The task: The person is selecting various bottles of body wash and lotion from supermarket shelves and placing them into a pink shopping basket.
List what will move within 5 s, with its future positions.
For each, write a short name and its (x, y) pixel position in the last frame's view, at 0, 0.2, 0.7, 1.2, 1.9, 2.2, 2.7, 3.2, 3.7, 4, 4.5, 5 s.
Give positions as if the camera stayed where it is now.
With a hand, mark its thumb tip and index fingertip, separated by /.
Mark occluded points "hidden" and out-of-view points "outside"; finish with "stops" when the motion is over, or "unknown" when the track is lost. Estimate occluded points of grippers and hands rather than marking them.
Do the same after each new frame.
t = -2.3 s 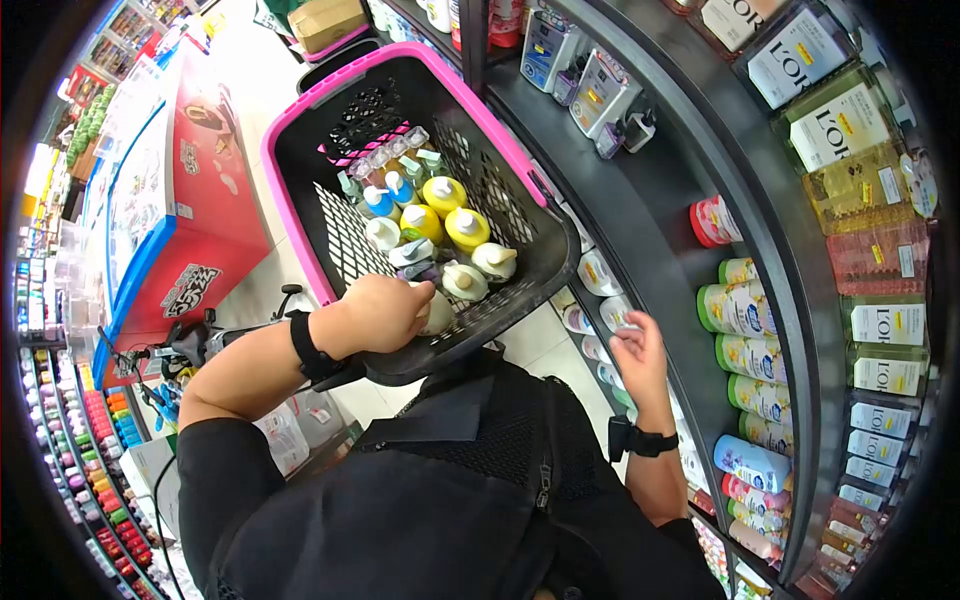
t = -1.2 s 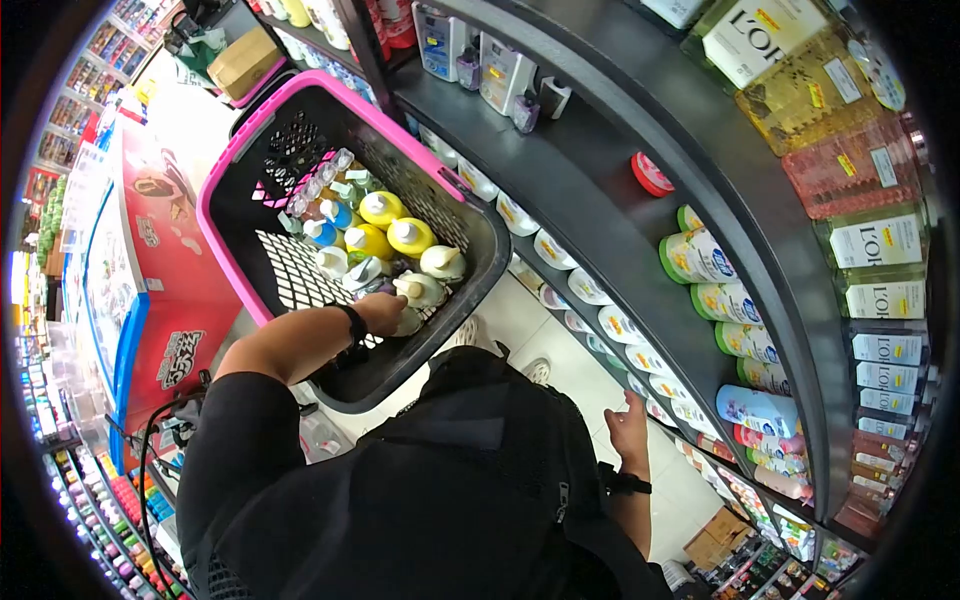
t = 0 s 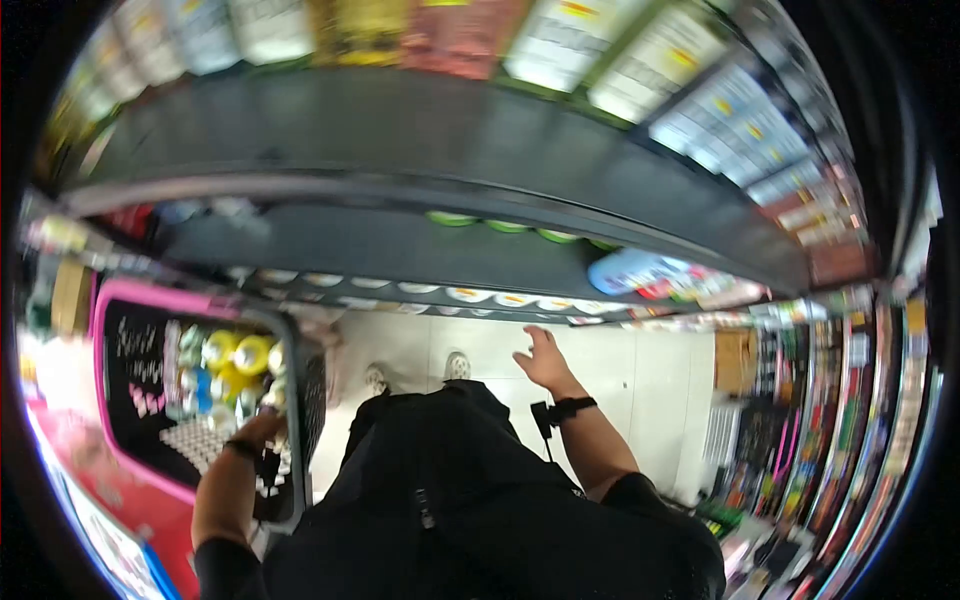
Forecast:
light blue body wash bottle with gold pump: (638, 273) (638, 273) (640, 274) (647, 275) (647, 296) (582, 322) (295, 466) (209, 478) (238, 488) (251, 484) (271, 481) (268, 483)
left hand: (285, 419)/(282, 416) (268, 415)/(259, 423) (294, 376)/(287, 373) (567, 312)/(561, 306) (644, 300)/(643, 252) (583, 343)/(569, 284) (295, 549)/(253, 516) (192, 522)/(181, 520) (234, 502)/(227, 509) (248, 499)/(239, 507) (276, 505)/(264, 508) (277, 508)/(256, 508)
right hand: (517, 354)/(528, 327) (591, 316)/(618, 304) (628, 276)/(665, 259) (634, 281)/(656, 258) (634, 313)/(639, 272) (572, 353)/(565, 294) (336, 459)/(277, 408) (251, 490)/(198, 447) (253, 437)/(219, 411) (260, 422)/(226, 395) (262, 415)/(233, 389) (266, 406)/(238, 383)

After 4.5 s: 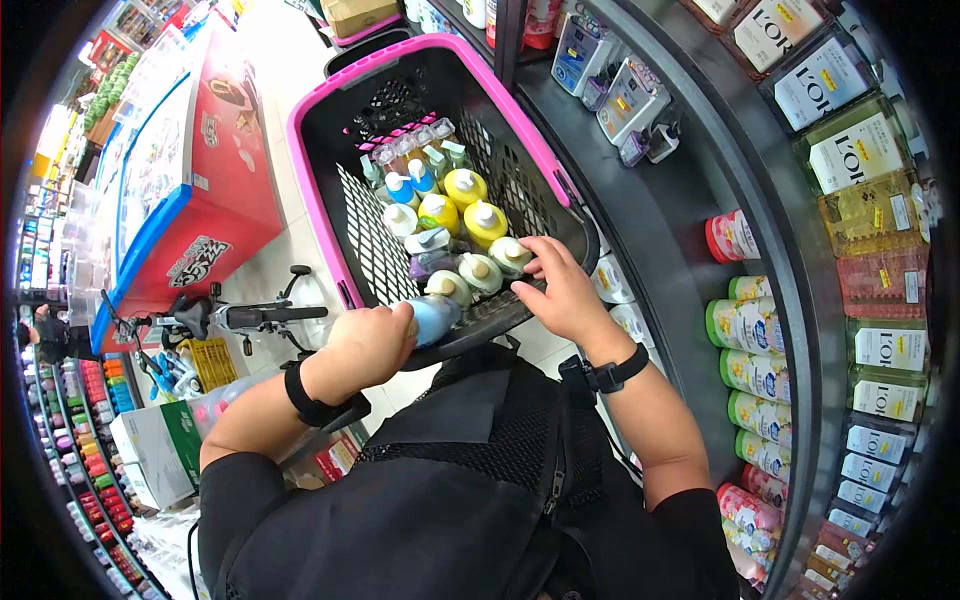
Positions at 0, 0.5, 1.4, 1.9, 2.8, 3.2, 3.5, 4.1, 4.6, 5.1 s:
pink floral body wash bottle with gold pump: (749, 507) (749, 507) (749, 507) (747, 518) (711, 513) (712, 452) (667, 388) (464, 245) (383, 224) (394, 235)
left hand: (412, 341)/(394, 327) (415, 345)/(393, 321) (698, 483)/(709, 469) (748, 540)/(772, 518) (715, 536)/(744, 505) (696, 512)/(744, 450) (660, 497)/(710, 445) (454, 217)/(438, 186) (377, 189)/(350, 194) (380, 210)/(356, 221)
right hand: (518, 286)/(524, 244) (537, 288)/(540, 249) (722, 526)/(728, 536) (735, 535)/(747, 540) (703, 535)/(734, 513) (689, 499)/(734, 436) (629, 435)/(686, 361) (573, 296)/(600, 227) (644, 345)/(669, 312) (657, 358)/(679, 331)

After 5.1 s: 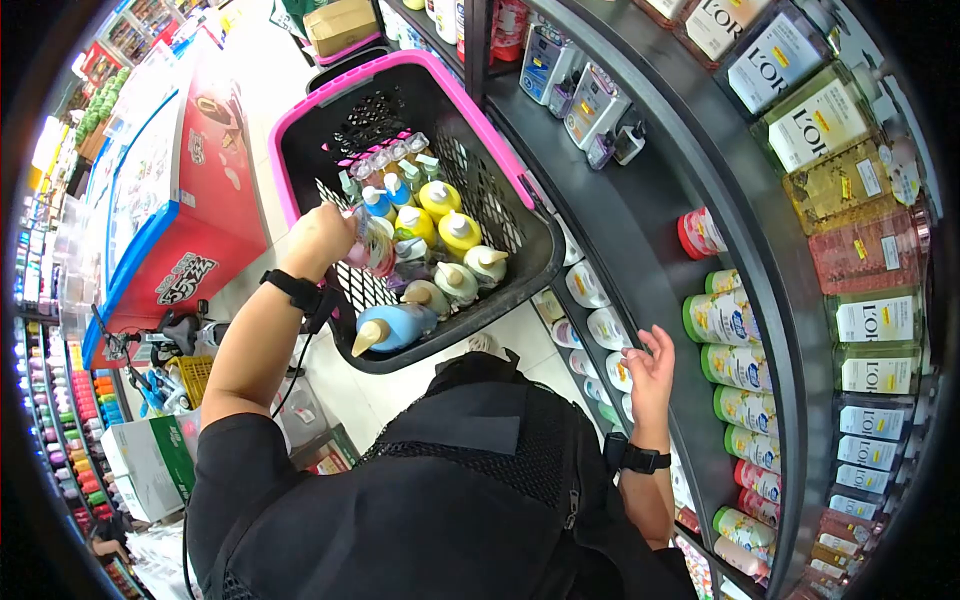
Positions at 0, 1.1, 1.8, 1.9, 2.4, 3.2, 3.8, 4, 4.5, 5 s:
green floral body wash bottle with gold pump: (744, 532) (744, 532) (741, 535) (741, 535) (742, 533) (714, 523) (666, 456) (615, 397) (327, 158) (336, 141)
left hand: (353, 219)/(332, 230) (415, 215)/(398, 224) (690, 486)/(690, 475) (693, 488)/(694, 479) (708, 507)/(709, 498) (703, 528)/(733, 496) (645, 473)/(647, 439) (589, 406)/(580, 366) (322, 117)/(297, 135) (328, 110)/(312, 123)
right hand: (632, 355)/(654, 326) (722, 464)/(733, 461) (742, 539)/(754, 538) (742, 538)/(753, 538) (739, 528)/(751, 531) (687, 527)/(714, 505) (610, 456)/(655, 397) (571, 404)/(610, 330) (602, 356)/(623, 324) (610, 369)/(630, 345)

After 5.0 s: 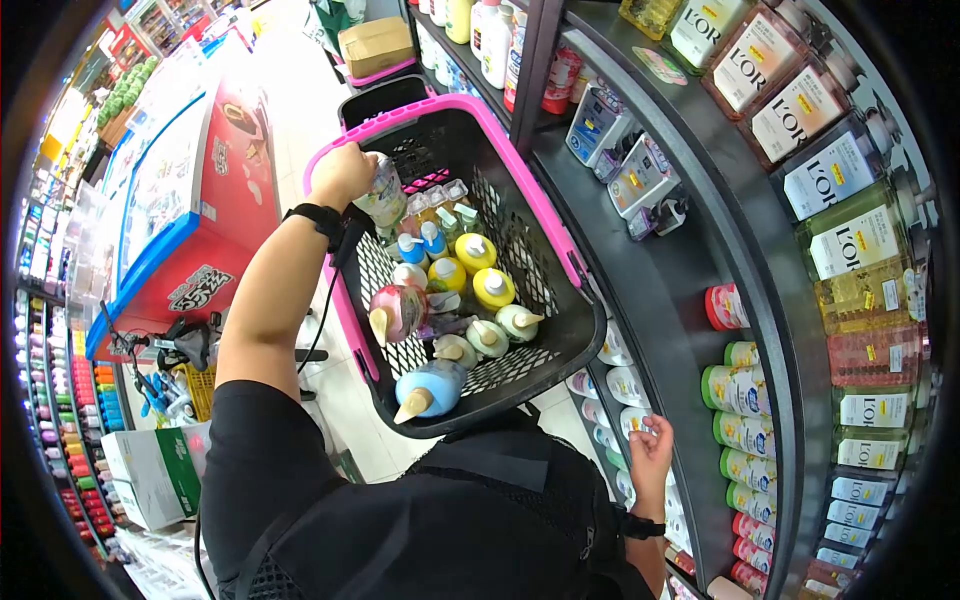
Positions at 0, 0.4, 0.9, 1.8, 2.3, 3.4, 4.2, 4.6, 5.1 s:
green floral body wash bottle with gold pump: (381, 192) (420, 180) (433, 212) hidden hidden (410, 217) stops
large pale pink pump bottle with handle: (727, 589) (727, 589) (727, 589) (727, 589) (725, 593) (724, 592) (502, 559) (476, 399) (487, 277)
left hand: (373, 157)/(354, 166) (422, 175)/(409, 169) (441, 260)/(445, 245) (453, 247)/(453, 230) (606, 323)/(613, 311) (646, 523)/(663, 499) (444, 574)/(472, 541) (351, 460)/(355, 437) (328, 370)/(329, 352)
right hand: (633, 437)/(653, 415) (635, 442)/(657, 423) (635, 456)/(654, 441) (696, 559)/(698, 557) (737, 596)/outside outside/(734, 598) outside/(533, 563) (475, 416)/(508, 372) (482, 269)/(489, 253)

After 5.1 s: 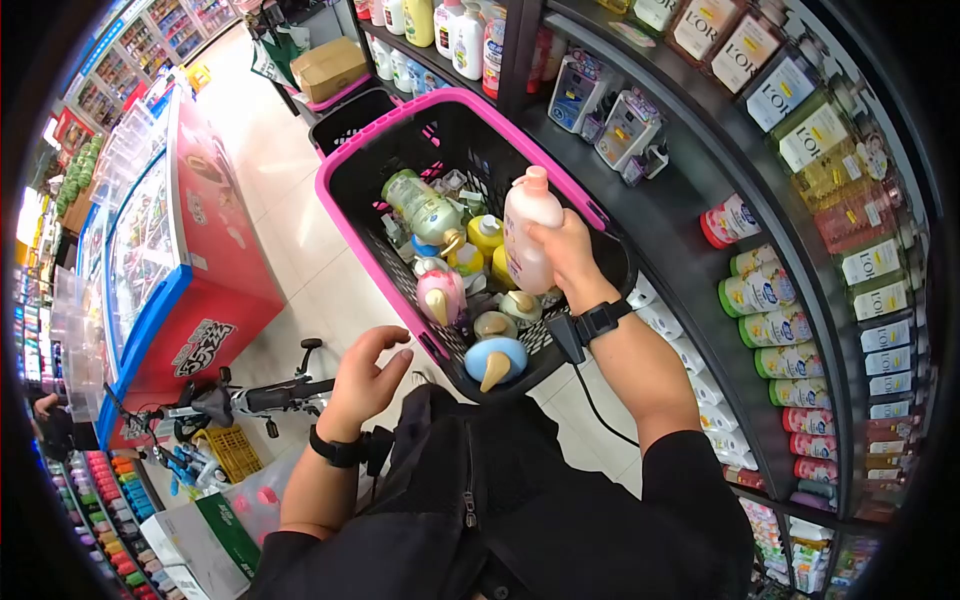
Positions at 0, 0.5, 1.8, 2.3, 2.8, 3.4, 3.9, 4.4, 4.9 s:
large pale pink pump bottle with handle: (533, 232) (489, 191) (446, 167) (448, 173) (448, 173) (450, 175) (468, 189) (476, 174) (553, 267)
left hand: (408, 354)/(404, 337) (383, 254)/(381, 239) (387, 256)/(384, 246) (385, 255)/(382, 255) (428, 241)/(427, 240) (441, 154)/(457, 131) (455, 175)/(464, 170) (439, 129)/(461, 124) (499, 319)/(533, 313)
right hand: (527, 226)/(528, 212) (491, 194)/(504, 182) (462, 192)/(481, 170) (550, 343)/(576, 316) (526, 368)/(544, 348) (528, 364)/(540, 344) (531, 364)/(543, 345) (513, 307)/(547, 282) (479, 326)/(542, 301)

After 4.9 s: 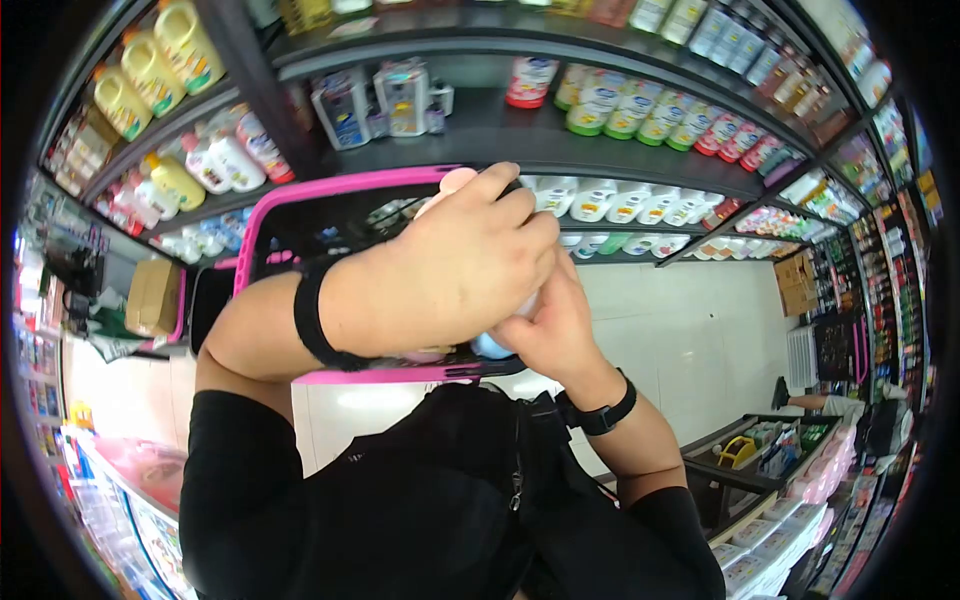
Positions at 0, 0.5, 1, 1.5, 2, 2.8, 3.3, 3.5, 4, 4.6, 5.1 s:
large pale pink pump bottle with handle: (477, 225) (739, 342) (739, 330) (738, 229) (726, 186) (741, 169) (742, 172) (746, 174) stops
left hand: (501, 281)/(516, 253) (738, 361)/(757, 298) (748, 341)/(748, 305) (733, 224)/(733, 193) (733, 189)/(728, 163) (756, 183)/(750, 162) (759, 186)/(754, 169) (761, 188)/(756, 170) (760, 190)/(752, 174) stops
right hand: (489, 306)/(505, 244) (776, 360)/(775, 341) (782, 326)/(773, 314) (764, 216)/(760, 209) (757, 177)/(757, 169) (770, 168)/(767, 157) (767, 182)/(763, 178) (766, 202)/(762, 196) (748, 325)/(750, 333) (766, 229)/(764, 227) (770, 198)/(771, 190)

